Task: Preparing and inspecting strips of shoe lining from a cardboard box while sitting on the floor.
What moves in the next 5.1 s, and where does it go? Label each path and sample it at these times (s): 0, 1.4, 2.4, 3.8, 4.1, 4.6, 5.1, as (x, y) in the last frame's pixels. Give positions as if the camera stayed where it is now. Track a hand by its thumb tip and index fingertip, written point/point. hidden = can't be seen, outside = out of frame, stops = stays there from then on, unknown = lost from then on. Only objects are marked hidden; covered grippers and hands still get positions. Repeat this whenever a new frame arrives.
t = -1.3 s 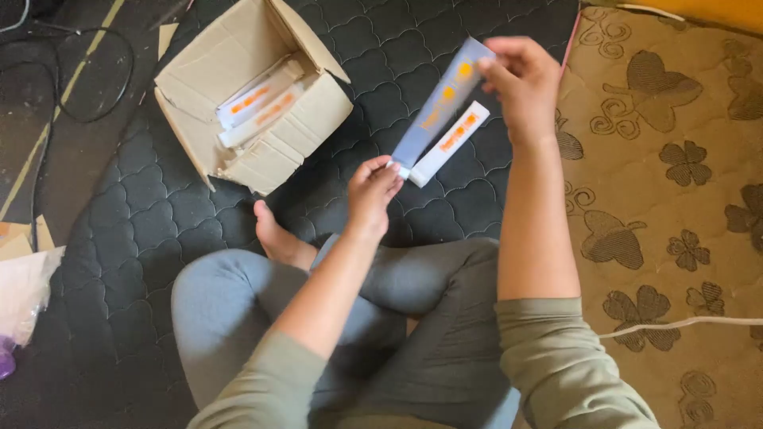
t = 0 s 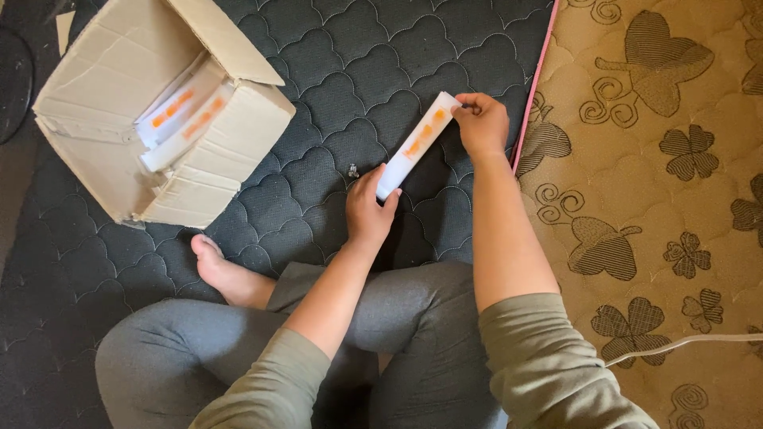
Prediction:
left hand: (397, 191)/(382, 165) (397, 189)/(381, 166) (395, 192)/(378, 165) (392, 203)/(367, 171) (393, 203)/(373, 177) (399, 195)/(381, 177) (396, 195)/(380, 176)
right hand: (454, 113)/(458, 102) (424, 112)/(436, 95) (436, 108)/(444, 86) (439, 111)/(446, 87) (439, 110)/(445, 88) (437, 114)/(441, 89) (463, 131)/(438, 98)

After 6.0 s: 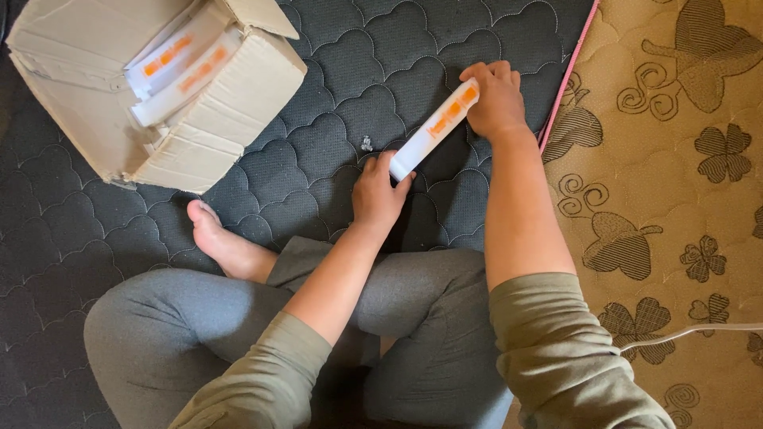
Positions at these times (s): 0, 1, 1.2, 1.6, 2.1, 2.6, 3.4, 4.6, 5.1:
left hand: (410, 173)/(395, 156) (417, 173)/(394, 158) (404, 164)/(394, 156) (397, 165)/(392, 157) (398, 162)/(388, 161) (370, 180)/(348, 158) (195, 123)/(178, 104) (155, 136)/(170, 128) (176, 139)/(180, 128)
right hand: (488, 108)/(464, 79) (497, 104)/(465, 64) (490, 84)/(476, 56) (483, 87)/(472, 64) (485, 82)/(483, 60) (435, 92)/(432, 56) (248, 169)/(219, 157) (252, 101)/(249, 78) (262, 110)/(252, 84)

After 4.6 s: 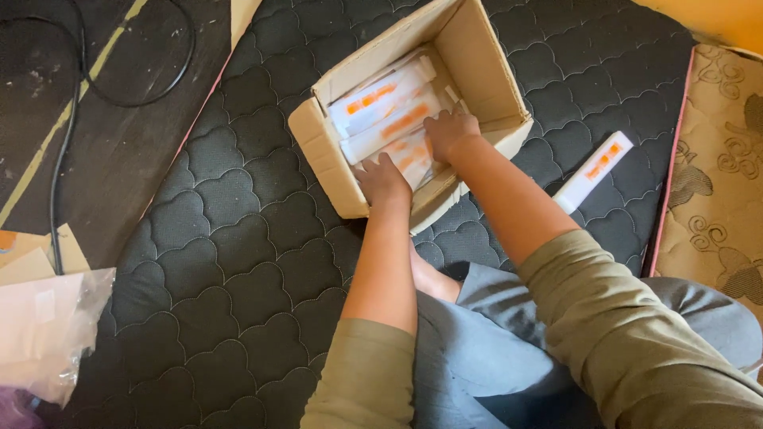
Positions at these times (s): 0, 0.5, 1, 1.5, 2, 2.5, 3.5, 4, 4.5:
translucent strip with orange print: (412, 156) (412, 156) (411, 155) (419, 136) (502, 133) (561, 187) (558, 197) (547, 190) (553, 189)
left hand: (387, 166)/(388, 162) (390, 172)/(389, 163) (392, 162)/(387, 157) (390, 141)/(387, 134) (451, 131)/(467, 99) (531, 210)/(510, 172) (516, 198)/(502, 181) (507, 190)/(493, 176) (510, 186)/(497, 175)
right hand: (439, 146)/(432, 129) (441, 155)/(430, 134) (418, 150)/(431, 123) (433, 120)/(432, 90) (548, 154)/(573, 126) (633, 190)/(638, 169) (648, 182)/(603, 172) (661, 176)/(601, 168) (666, 177)/(610, 166)

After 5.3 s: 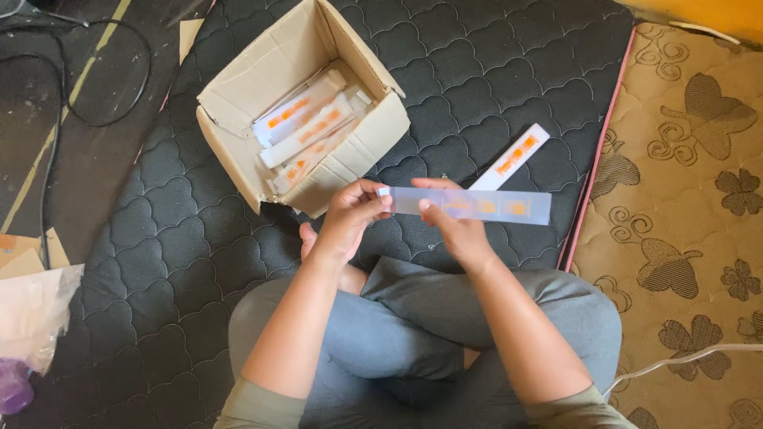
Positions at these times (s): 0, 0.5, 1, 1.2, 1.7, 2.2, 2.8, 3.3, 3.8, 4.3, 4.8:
translucent strip with orange print: (465, 204) (479, 215) (464, 211) (463, 209) (455, 207) (441, 204) (423, 196) (415, 189) (408, 186) (389, 190) (347, 217)
left hand: (390, 199)/(387, 189) (405, 214)/(399, 203) (399, 211)/(392, 200) (395, 208)/(390, 197) (386, 204)/(381, 189) (373, 198)/(370, 184) (353, 193)/(351, 180) (345, 187)/(346, 172) (331, 176)/(334, 166) (356, 194)/(392, 167) (406, 208)/(434, 193)
right hand: (420, 207)/(416, 183) (404, 214)/(395, 196) (410, 208)/(401, 193) (415, 205)/(405, 192) (424, 200)/(410, 189) (434, 195)/(413, 184) (450, 189)/(428, 177) (482, 180)/(450, 170) (476, 180)/(467, 167) (465, 188)/(451, 171) (418, 212)/(404, 197)

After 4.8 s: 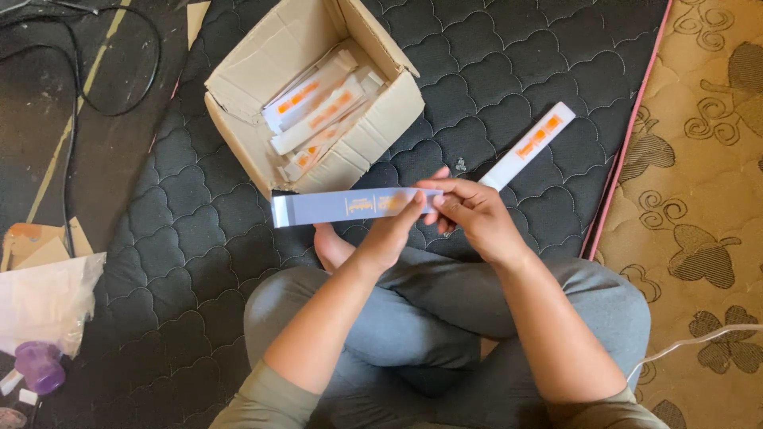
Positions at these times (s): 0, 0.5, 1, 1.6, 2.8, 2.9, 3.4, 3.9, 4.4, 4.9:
translucent strip with orange print: (359, 205) (351, 213) (390, 195) (387, 191) (399, 181) (399, 180) (409, 176) (416, 173) (424, 171) (423, 160)
left hand: (421, 195)/(450, 178) (430, 185)/(443, 215) (425, 172)/(422, 198) (395, 175)/(424, 159) (382, 171)/(412, 153) (381, 172)/(412, 152) (377, 170)/(408, 150) (370, 168)/(401, 147) (362, 167)/(394, 148) (360, 161)/(376, 150)
right hand: (433, 199)/(419, 183) (430, 207)/(414, 184) (444, 191)/(431, 172) (451, 185)/(438, 167) (476, 172)/(465, 156) (478, 171)/(469, 155) (488, 167)/(480, 152) (498, 164)/(489, 150) (504, 163)/(497, 148) (501, 160)/(502, 139)

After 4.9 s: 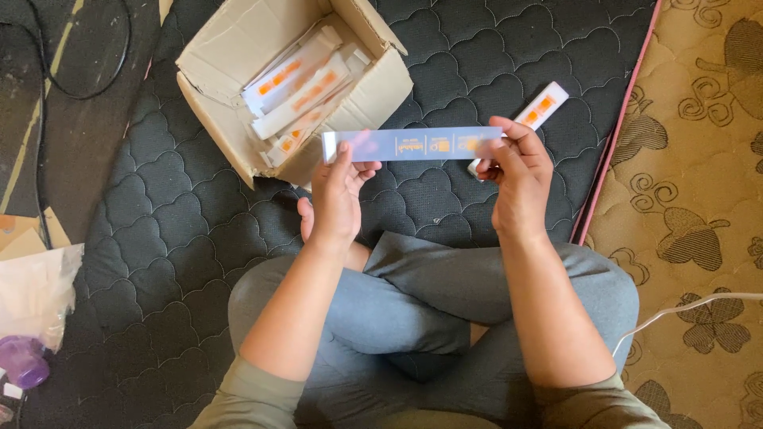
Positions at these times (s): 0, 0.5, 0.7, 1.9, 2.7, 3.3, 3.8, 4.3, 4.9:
translucent strip with orange print: (412, 144) (436, 141) (469, 159) (432, 151) (432, 150) (445, 161) (456, 178) (460, 194) (455, 205)
left hand: (345, 145)/(363, 133) (371, 156)/(366, 142) (416, 198)/(419, 177) (434, 208)/(426, 203) (436, 217)/(431, 197) (437, 226)/(433, 209) (437, 241)/(437, 229) (444, 258)/(441, 248) (449, 269)/(436, 264)
right hand: (493, 144)/(494, 122) (506, 134)/(528, 110) (531, 123)/(554, 103) (429, 203)/(422, 167) (435, 191)/(430, 143) (444, 171)/(447, 133) (455, 158)/(460, 128) (458, 156)/(461, 136) (467, 144)/(442, 139)

